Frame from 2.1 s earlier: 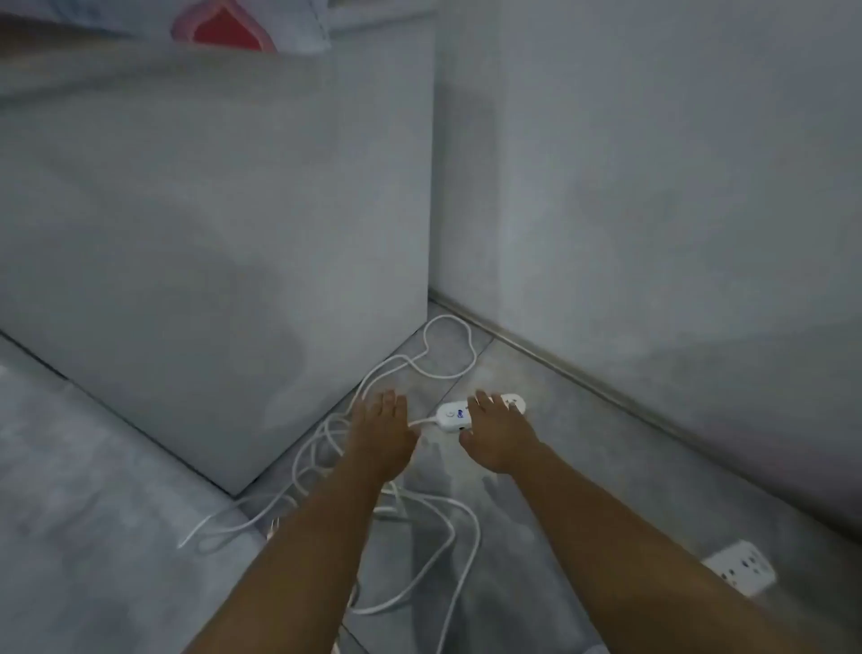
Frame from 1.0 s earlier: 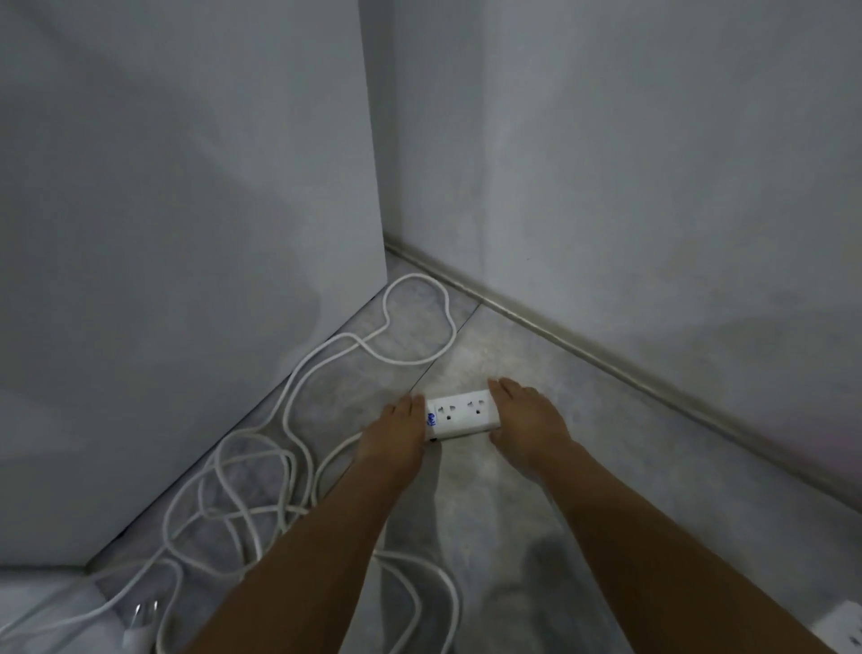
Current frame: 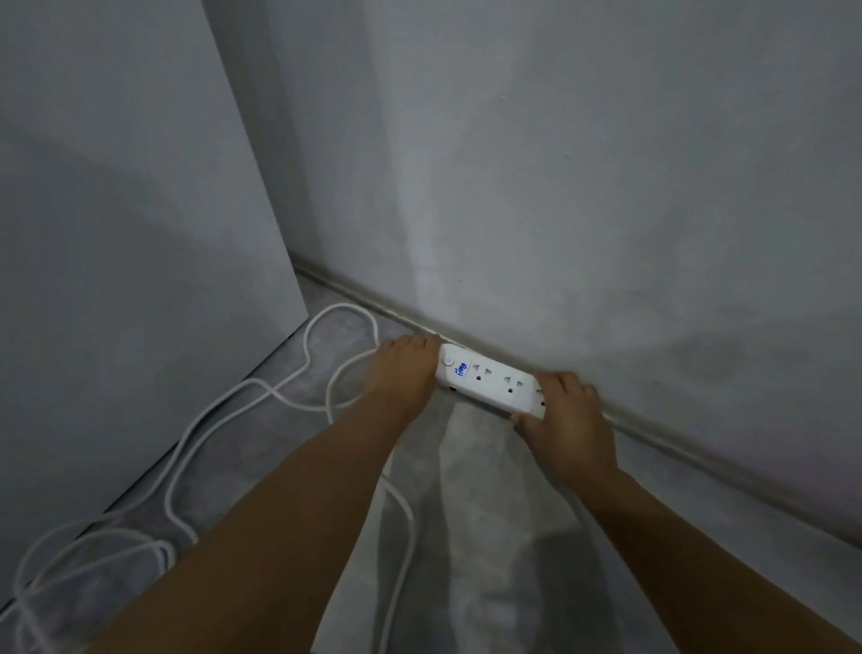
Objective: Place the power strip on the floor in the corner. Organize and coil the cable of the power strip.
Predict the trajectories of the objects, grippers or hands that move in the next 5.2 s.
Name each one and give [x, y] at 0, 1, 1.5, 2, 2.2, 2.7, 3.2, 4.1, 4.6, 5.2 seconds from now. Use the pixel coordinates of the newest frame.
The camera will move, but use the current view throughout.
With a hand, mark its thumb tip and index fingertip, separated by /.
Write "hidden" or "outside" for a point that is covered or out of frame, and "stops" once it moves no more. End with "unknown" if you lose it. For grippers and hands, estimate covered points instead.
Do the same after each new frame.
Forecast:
white power strip with blue label: [493, 382] [511, 377] [509, 378] [498, 370] [494, 372] [491, 374] [481, 389] stops
long white power cable with plug: [182, 512] [182, 512] [182, 512] [182, 512] [182, 512] [182, 512] [182, 512] [182, 512] [188, 625] outside
left hand: [425, 366]/[433, 332] [440, 359]/[449, 332] [436, 388]/[449, 340] [429, 373]/[435, 327] [430, 377]/[433, 329] [407, 392]/[419, 339] [304, 496]/[313, 431] outside/[25, 645] outside outside
right hand: [517, 415]/[535, 377] [529, 407]/[556, 387] [526, 405]/[557, 381] [524, 402]/[544, 376] [525, 411]/[542, 380] [512, 427]/[532, 388] [432, 494]/[443, 440] outside outside outside

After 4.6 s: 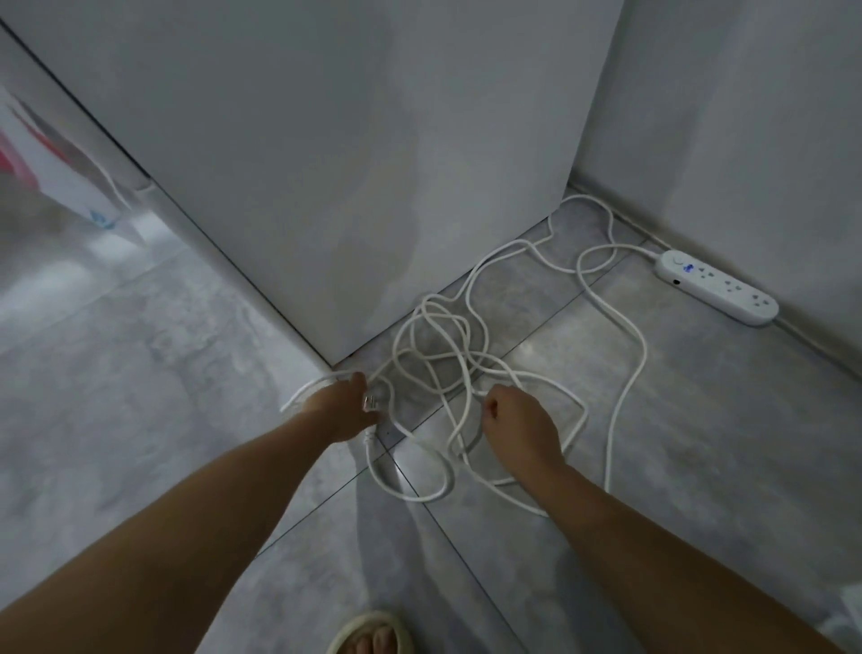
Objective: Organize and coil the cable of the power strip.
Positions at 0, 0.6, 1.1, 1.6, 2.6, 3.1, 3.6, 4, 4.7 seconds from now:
long white power cable with plug: [465, 378] [453, 389] [490, 379] [563, 366] [611, 336] [614, 348] [628, 318] [628, 324] [606, 347]
left hand: [382, 411]/[364, 384] [389, 424]/[379, 434] [490, 248]/[511, 316] [601, 375]/[563, 387] [657, 259]/[635, 297] [711, 289]/[688, 331] [634, 303]/[609, 300] [623, 296]/[608, 293] [549, 278]/[547, 263]
right hand: [489, 405]/[487, 410] [430, 446]/[440, 448] [491, 329]/[512, 355] [664, 244]/[709, 270] [709, 296]/[721, 338] [720, 258]/[703, 256] [754, 248]/[773, 255] [738, 277]/[762, 276] [735, 270]/[764, 267]

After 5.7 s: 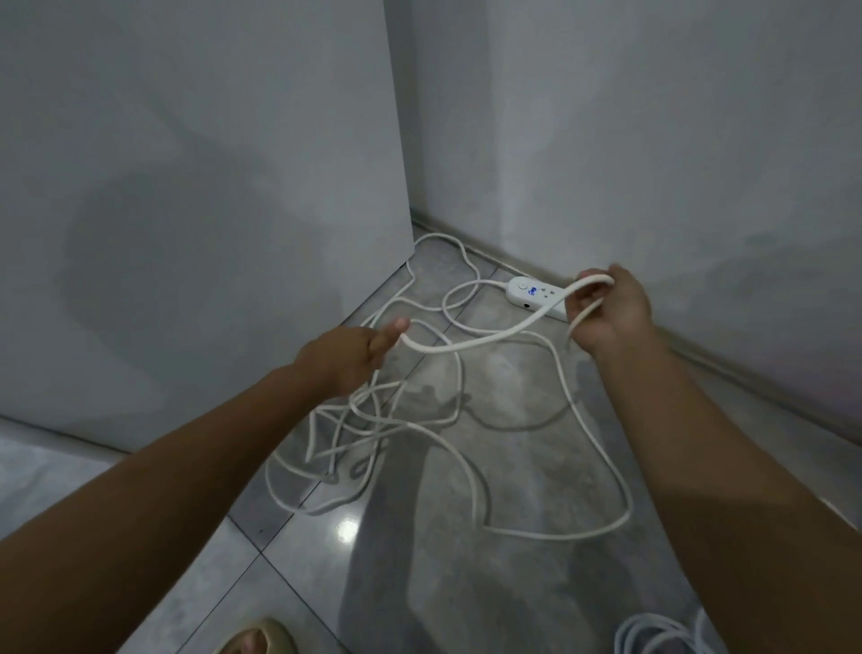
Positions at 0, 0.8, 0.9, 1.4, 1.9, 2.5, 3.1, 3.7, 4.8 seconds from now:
long white power cable with plug: [471, 345] [470, 335] [472, 338] [477, 356] [475, 355] [478, 356] [482, 362] [488, 332] [512, 314]
left hand: [399, 322]/[389, 353] [453, 302]/[396, 328] [460, 315]/[404, 336] [482, 324]/[457, 377] [413, 389]/[388, 428] [452, 293]/[431, 327] [460, 285]/[460, 337] [409, 336]/[399, 388] [395, 295]/[387, 347]
right hand: [608, 263]/[609, 275] [582, 274]/[521, 300] [565, 272]/[508, 298] [520, 271]/[547, 301] [606, 225]/[642, 251] [457, 362]/[486, 401] [482, 310]/[452, 341] [527, 277]/[524, 290] [646, 189]/[656, 221]

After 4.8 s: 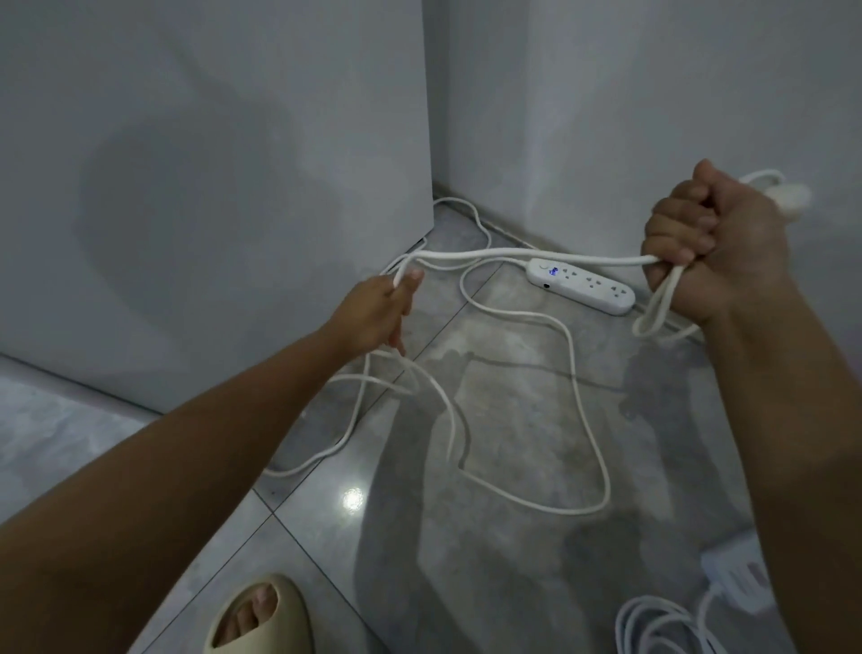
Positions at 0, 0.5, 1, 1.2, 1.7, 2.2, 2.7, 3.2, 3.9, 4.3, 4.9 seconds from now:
long white power cable with plug: [539, 290] [525, 294] [484, 350] [461, 361] [461, 361] [502, 375] [541, 384] [477, 372] [479, 369] [498, 365] [480, 345]
left hand: [417, 265]/[407, 318] [391, 308]/[367, 329] [396, 270]/[390, 295] [398, 263]/[407, 263] [454, 244]/[448, 249] [369, 258]/[319, 292] [389, 354]/[345, 363] [421, 284]/[431, 299] [428, 287]/[426, 277] [426, 272]/[425, 287] [452, 316]/[447, 358]
right hand: [694, 162]/[704, 195] [662, 234]/[683, 254] [485, 288]/[528, 327] [441, 329]/[470, 363] [442, 313]/[454, 347] [562, 295]/[569, 322] [588, 285]/[584, 319] [451, 318]/[473, 366] [399, 382]/[402, 374] [423, 334]/[442, 362] [496, 277]/[529, 319]

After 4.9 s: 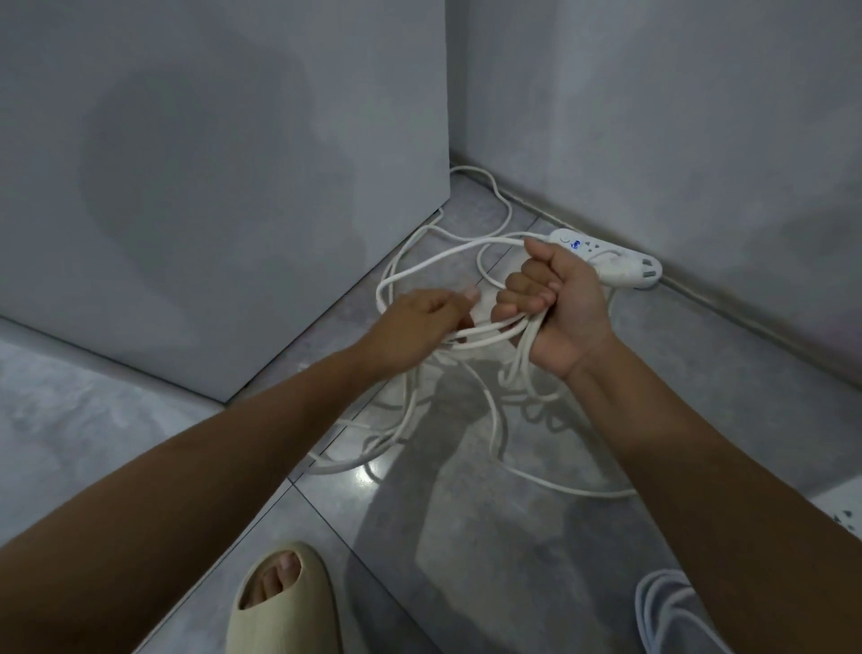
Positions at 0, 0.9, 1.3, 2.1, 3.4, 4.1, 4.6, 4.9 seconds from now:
long white power cable with plug: [505, 317] [552, 288] [569, 289] [508, 317] [496, 321] [498, 320] [505, 309] [556, 286]
left hand: [475, 287]/[470, 330] [458, 308]/[467, 341] [444, 338]/[445, 396] [475, 329]/[489, 343] [479, 319]/[465, 345] [490, 334]/[472, 357] [507, 318]/[497, 356] [492, 369]/[461, 396]
right hand: [522, 244]/[559, 288] [599, 230]/[603, 232] [604, 222]/[629, 254] [512, 229]/[549, 275] [511, 283]/[525, 298] [526, 259]/[543, 282] [541, 218]/[553, 259] [608, 192]/[632, 224]

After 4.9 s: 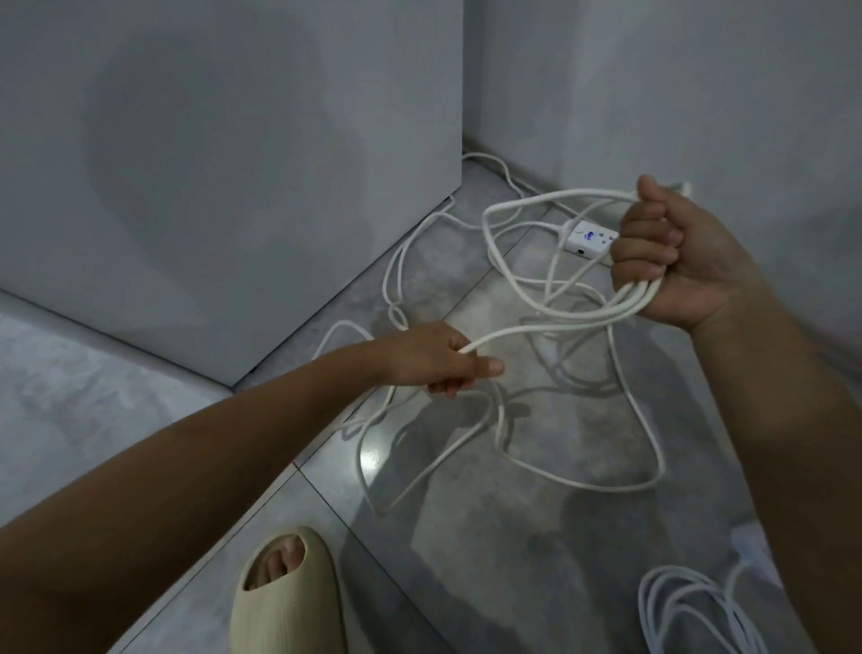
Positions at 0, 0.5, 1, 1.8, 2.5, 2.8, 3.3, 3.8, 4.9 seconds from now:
long white power cable with plug: [572, 276] [600, 269] [527, 279] [540, 288] [561, 262] [608, 291] [542, 316] [535, 334] [531, 328]
left hand: [503, 359]/[470, 386] [412, 353]/[376, 379] [419, 229]/[424, 232] [525, 287]/[507, 342] [428, 350]/[421, 353] [377, 318]/[381, 310] [446, 225]/[438, 238] [480, 247]/[486, 271] [520, 314]/[531, 309]
right hand: [630, 179]/[655, 213] [667, 169]/[679, 206] [520, 218]/[528, 251] [530, 226]/[538, 251] [618, 147]/[634, 197] [626, 184]/[664, 219] [497, 282]/[526, 304] [528, 248]/[502, 290] [511, 251]/[501, 293]

